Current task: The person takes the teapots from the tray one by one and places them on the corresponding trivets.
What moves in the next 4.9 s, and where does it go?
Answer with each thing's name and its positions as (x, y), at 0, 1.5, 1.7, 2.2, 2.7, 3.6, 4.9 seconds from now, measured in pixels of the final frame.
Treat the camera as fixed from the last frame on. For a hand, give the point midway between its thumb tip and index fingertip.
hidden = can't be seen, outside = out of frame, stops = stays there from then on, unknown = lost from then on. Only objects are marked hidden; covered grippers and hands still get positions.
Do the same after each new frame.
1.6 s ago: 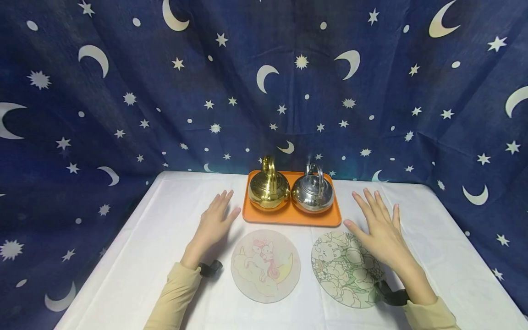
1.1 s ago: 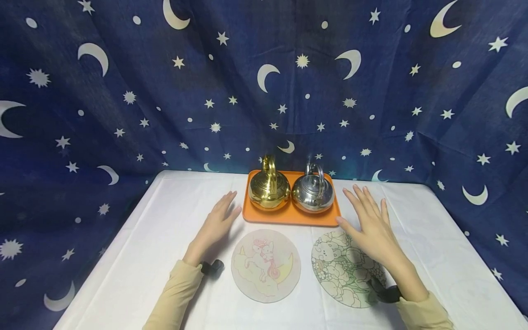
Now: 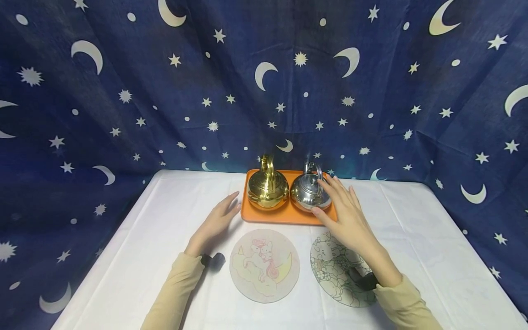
right hand: (318, 194) (288, 181) (285, 179) (280, 176) (277, 176) (274, 173) (272, 172)

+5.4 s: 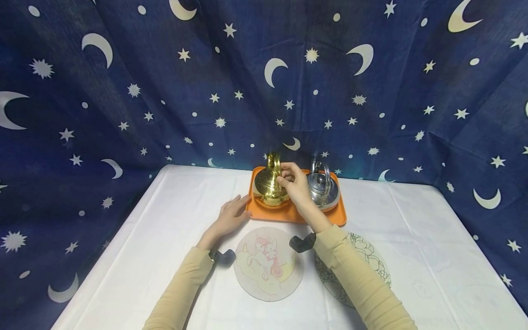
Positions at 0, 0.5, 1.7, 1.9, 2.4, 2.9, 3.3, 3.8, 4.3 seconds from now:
gold teapot: (272, 187) (273, 187) (271, 188) (271, 189) (271, 194) (270, 201) (271, 206) (275, 217) (276, 229)
right hand: (280, 172) (280, 172) (279, 174) (279, 175) (278, 178) (278, 186) (280, 193) (284, 203) (285, 216)

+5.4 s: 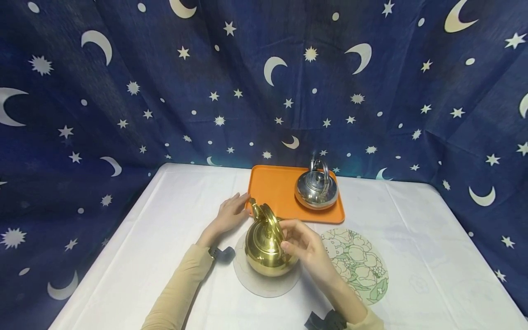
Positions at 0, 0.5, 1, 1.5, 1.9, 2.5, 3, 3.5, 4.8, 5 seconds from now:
right hand: (280, 236) (277, 242) (275, 244) (277, 249) (278, 250) (282, 245) (289, 238) (297, 231) (321, 212) (325, 210)

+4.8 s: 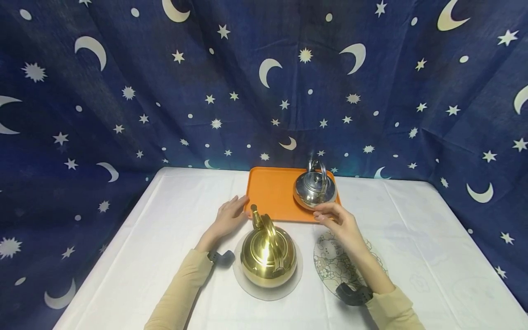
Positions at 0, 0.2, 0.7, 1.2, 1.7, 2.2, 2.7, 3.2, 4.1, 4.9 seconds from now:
right hand: (320, 213) (323, 210) (333, 201) (336, 193) (335, 186) (333, 180) (328, 180) stops

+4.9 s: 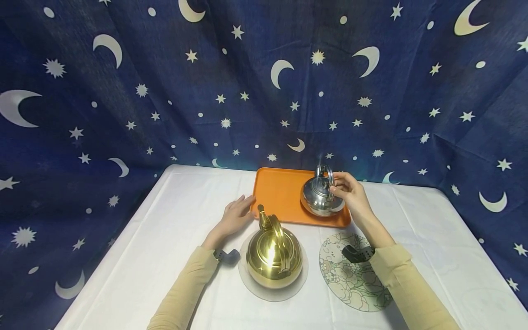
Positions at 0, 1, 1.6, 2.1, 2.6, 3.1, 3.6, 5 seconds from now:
silver teapot: (323, 195) (325, 198) (327, 201) (328, 205) (334, 214) (341, 223) (351, 231) (360, 256)
right hand: (334, 181) (337, 186) (339, 189) (343, 195) (351, 206) (361, 216) (372, 225) (386, 254)

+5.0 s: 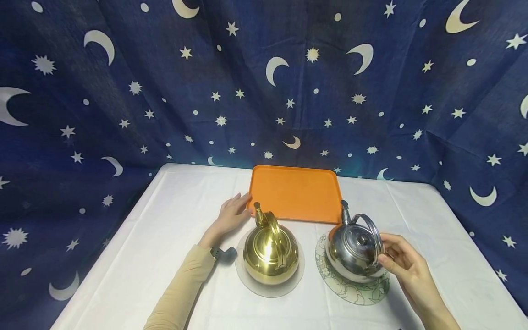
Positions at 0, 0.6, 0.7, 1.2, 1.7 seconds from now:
right hand: (380, 249) (381, 256) (382, 256) stops

